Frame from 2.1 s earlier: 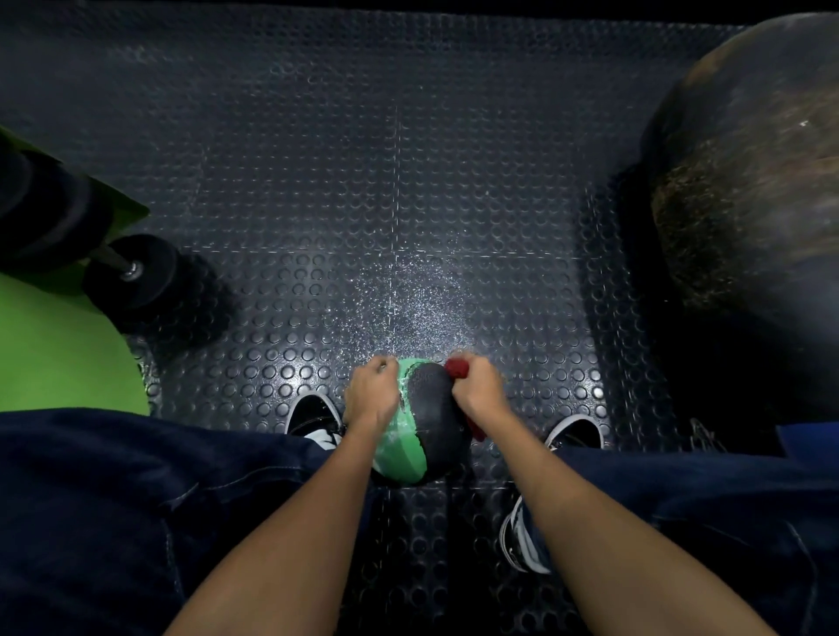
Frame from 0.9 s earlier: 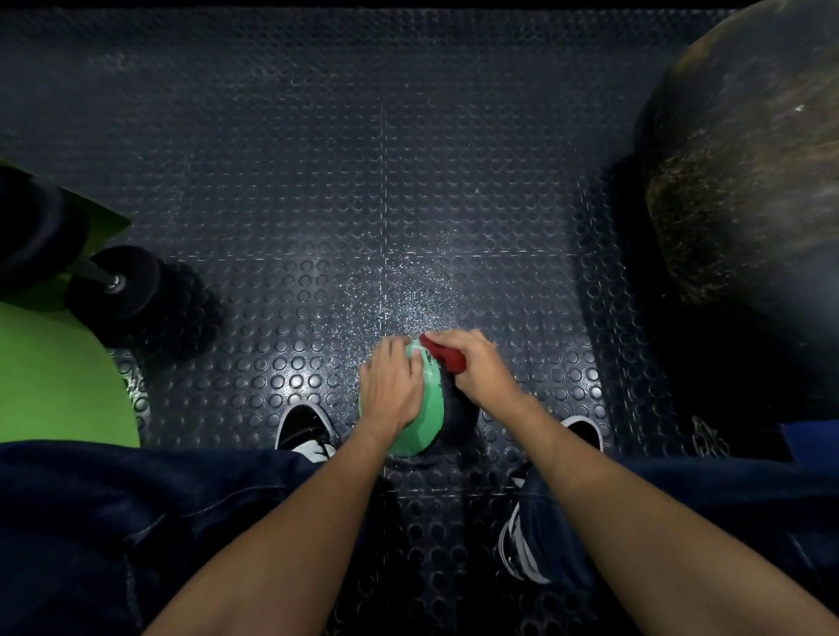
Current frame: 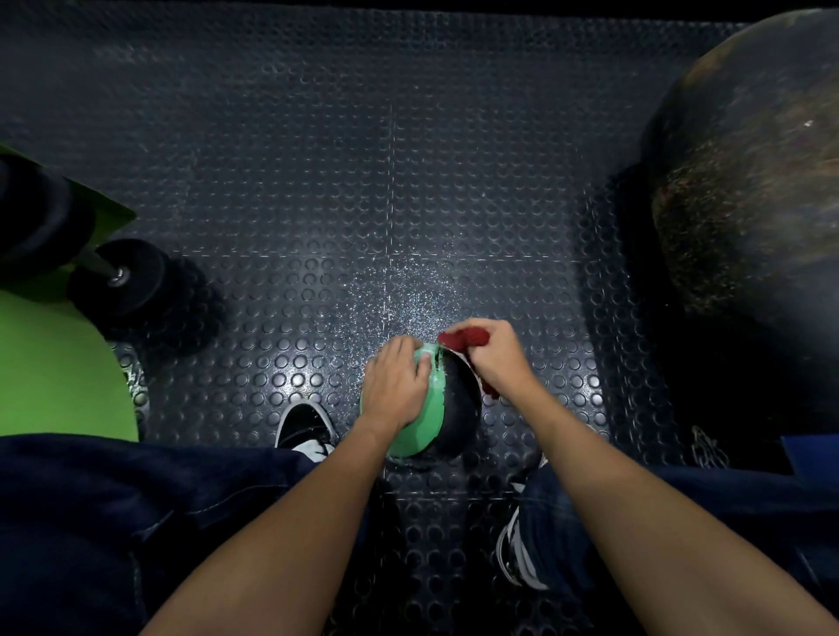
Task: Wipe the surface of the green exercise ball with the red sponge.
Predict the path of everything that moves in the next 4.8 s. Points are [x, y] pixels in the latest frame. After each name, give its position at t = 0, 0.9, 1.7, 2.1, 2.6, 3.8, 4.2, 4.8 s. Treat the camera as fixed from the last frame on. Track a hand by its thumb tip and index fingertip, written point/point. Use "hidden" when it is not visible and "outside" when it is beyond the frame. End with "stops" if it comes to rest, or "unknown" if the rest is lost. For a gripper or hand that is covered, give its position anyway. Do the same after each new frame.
green and black exercise ball: [421, 403] [420, 398] [418, 393] [418, 394] [415, 395] [407, 384] stops
red sponge: [467, 341] [474, 351] [468, 354] [449, 350] [445, 359] [444, 328] [428, 338] [445, 334]
left hand: [425, 351]/[420, 348] [417, 340]/[415, 343] [414, 332]/[414, 341] [414, 332]/[411, 340] [411, 334]/[411, 342] [395, 328]/[397, 322] [398, 334]/[393, 317] [404, 341]/[400, 324]
right hand: [476, 355]/[446, 334] [474, 364]/[450, 340] [474, 365]/[443, 356] [453, 356]/[429, 339] [447, 366]/[426, 356] [430, 323]/[430, 327] [418, 344]/[410, 326] [434, 335]/[427, 325]

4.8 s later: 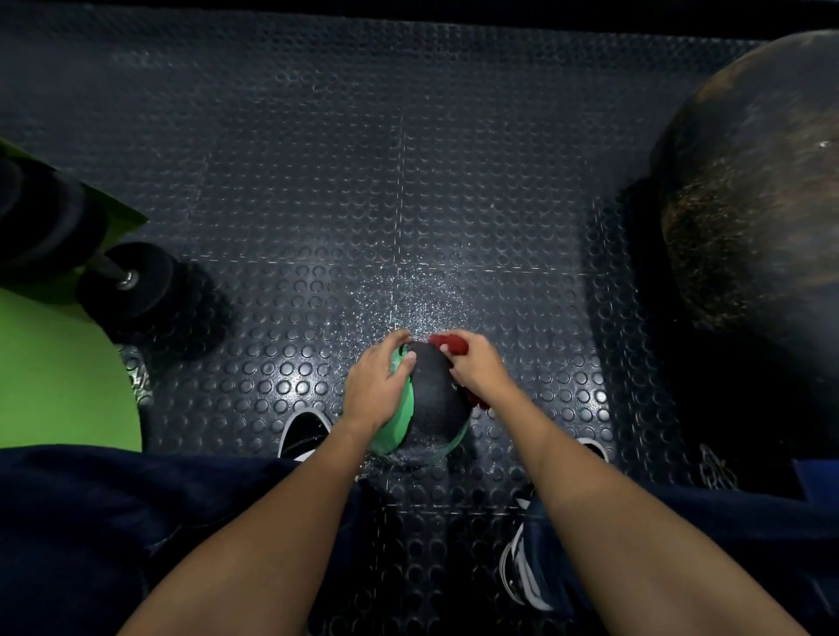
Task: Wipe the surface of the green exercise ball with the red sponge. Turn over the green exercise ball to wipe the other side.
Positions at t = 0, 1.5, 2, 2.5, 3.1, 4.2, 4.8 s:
green and black exercise ball: [417, 400] [393, 387] [393, 383] [397, 385] [399, 386] [390, 369] [390, 376]
red sponge: [452, 346] [422, 351] [424, 351] [405, 326] [419, 331] [454, 329] [423, 321]
left hand: [411, 353]/[408, 335] [375, 327]/[377, 323] [370, 323]/[371, 322] [372, 321]/[375, 325] [396, 320]/[394, 322] [398, 305]/[393, 307] [389, 313]/[392, 310]
right hand: [442, 347]/[435, 337] [415, 358]/[404, 329] [417, 361]/[400, 332] [393, 325]/[392, 313] [417, 325]/[411, 324] [447, 322]/[442, 300] [409, 324]/[401, 307]

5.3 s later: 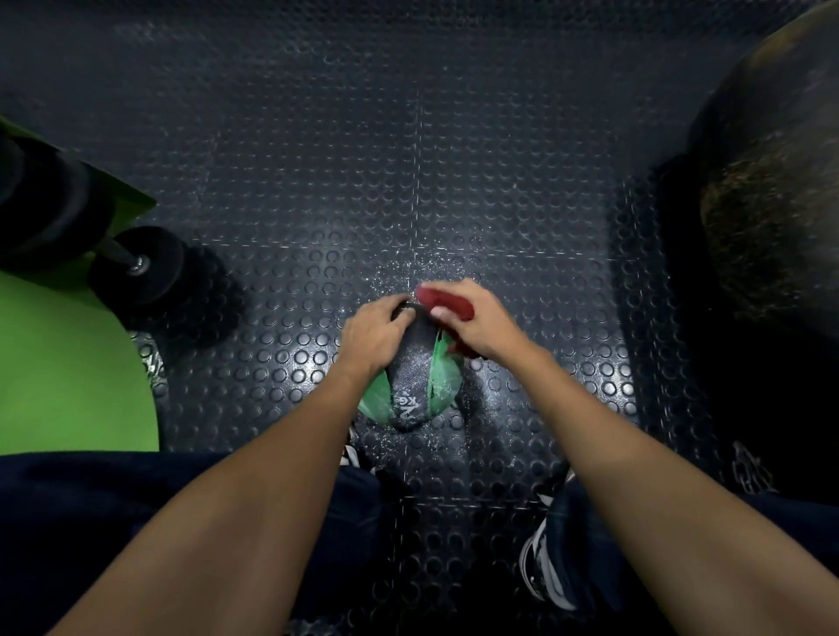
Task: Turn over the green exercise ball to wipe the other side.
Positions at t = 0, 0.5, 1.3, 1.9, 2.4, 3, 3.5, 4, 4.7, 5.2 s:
green and black exercise ball: [406, 370] [407, 369] [415, 372] [420, 365] [432, 364] [437, 366] [435, 369] [433, 370] [434, 376] [438, 375]
red sponge: [447, 307] [461, 330] [448, 314] [470, 296] [460, 317] [451, 311] [444, 317] [448, 337] [476, 344] [475, 336]
left hand: [412, 306]/[409, 295] [423, 308]/[419, 299] [413, 302]/[418, 297] [403, 297]/[402, 297] [412, 301]/[413, 296] [421, 301]/[423, 298] [417, 303]/[419, 298] [416, 306]/[419, 304] [424, 319]/[422, 311] [428, 316]/[422, 312]
right hand: [434, 310]/[422, 287] [451, 336]/[444, 322] [437, 323]/[428, 307] [450, 294]/[447, 279] [449, 335]/[435, 323] [453, 322]/[428, 298] [457, 334]/[427, 300] [438, 346]/[433, 318] [465, 354]/[455, 330] [461, 340]/[459, 322]

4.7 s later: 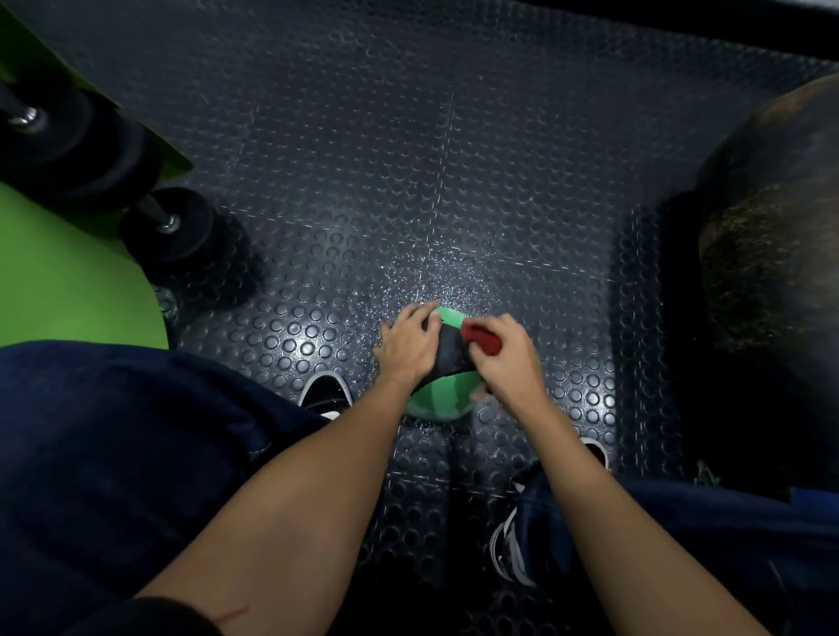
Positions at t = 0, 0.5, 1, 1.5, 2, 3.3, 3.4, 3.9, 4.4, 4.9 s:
green and black exercise ball: [437, 363] [440, 363] [446, 365] [444, 365] [436, 371] [458, 385] [457, 386] [459, 391] [474, 406] [469, 408]
red sponge: [481, 338] [481, 331] [483, 330] [475, 326] [477, 341] [519, 397] [514, 364] [513, 375] [545, 404] [523, 397]
left hand: [435, 310]/[433, 303] [439, 308]/[433, 304] [450, 312]/[443, 306] [444, 310]/[433, 302] [423, 317]/[413, 324] [448, 327]/[428, 332] [447, 328]/[430, 332] [449, 337]/[438, 345] [460, 349]/[445, 354] [446, 353]/[431, 354]
right hand: [470, 345]/[464, 323] [468, 332]/[468, 316] [475, 331]/[474, 317] [467, 326]/[469, 306] [473, 343]/[471, 313] [519, 378]/[511, 371] [506, 367]/[500, 348] [503, 380]/[497, 370] [534, 396]/[531, 395] [511, 397]/[509, 389]

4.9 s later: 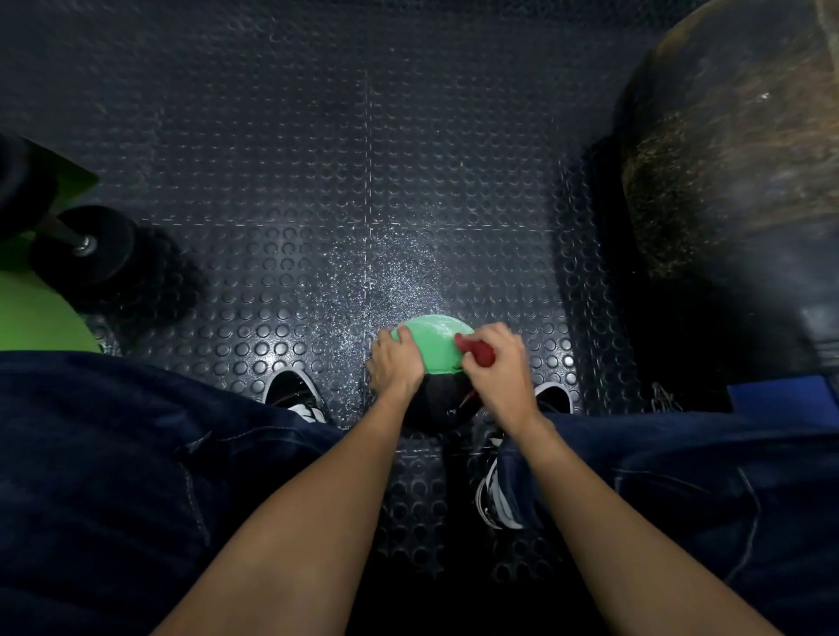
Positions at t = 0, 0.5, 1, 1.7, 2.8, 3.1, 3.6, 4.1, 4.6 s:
green and black exercise ball: [431, 374] [430, 372] [438, 381] [448, 383] [449, 387] [444, 386] [440, 386] [430, 391] [429, 391]
red sponge: [476, 350] [483, 343] [493, 354] [473, 374] [491, 361] [469, 373] [470, 345] [434, 378] [444, 348]
left hand: [399, 325]/[386, 330] [399, 325]/[381, 332] [398, 338]/[395, 344] [409, 338]/[394, 345] [420, 339]/[404, 340] [411, 337]/[403, 344] [419, 323]/[420, 335] [396, 343]/[390, 353] [394, 341]/[392, 347]
right hand: [465, 353]/[462, 345] [472, 348]/[464, 331] [484, 360]/[479, 339] [465, 382]/[459, 360] [485, 365]/[484, 343] [461, 376]/[450, 358] [464, 356]/[450, 333] [430, 384]/[416, 372] [449, 361]/[423, 348]

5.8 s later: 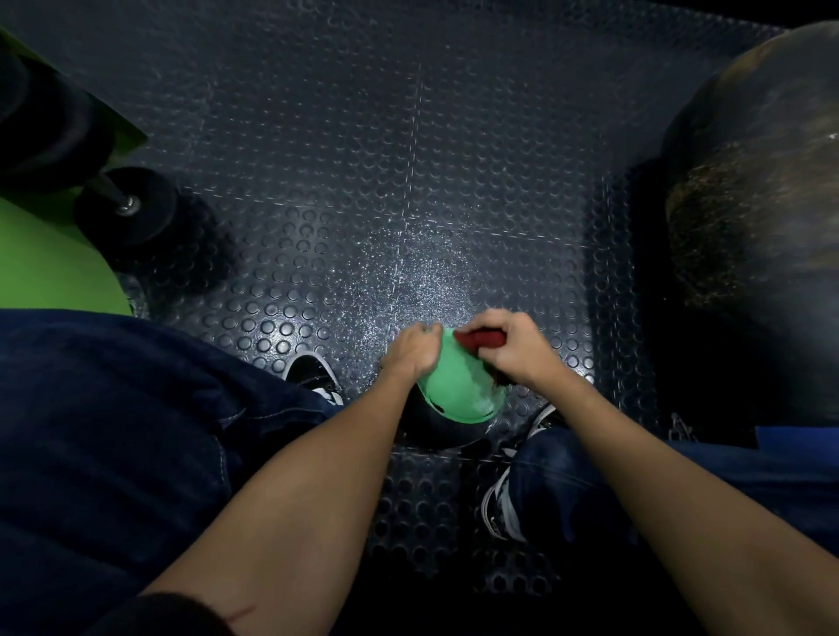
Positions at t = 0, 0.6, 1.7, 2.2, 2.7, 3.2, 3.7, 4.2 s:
green and black exercise ball: [450, 388] [431, 391] [429, 400] [425, 411] [430, 410] [428, 419] [429, 420] [428, 411]
red sponge: [480, 340] [445, 339] [455, 338] [435, 349] [455, 341] [434, 353] [432, 361] [451, 338]
left hand: [438, 320]/[428, 337] [402, 337]/[397, 348] [419, 340]/[414, 330] [420, 356]/[413, 350] [447, 364]/[414, 340] [452, 375]/[407, 368] [454, 376]/[417, 364] [411, 351]/[395, 359]
right hand: [480, 354]/[458, 334] [450, 349]/[424, 338] [466, 350]/[443, 339] [434, 356]/[416, 352] [460, 352]/[437, 341] [447, 365]/[416, 354] [446, 368]/[409, 365] [428, 338]/[425, 328]

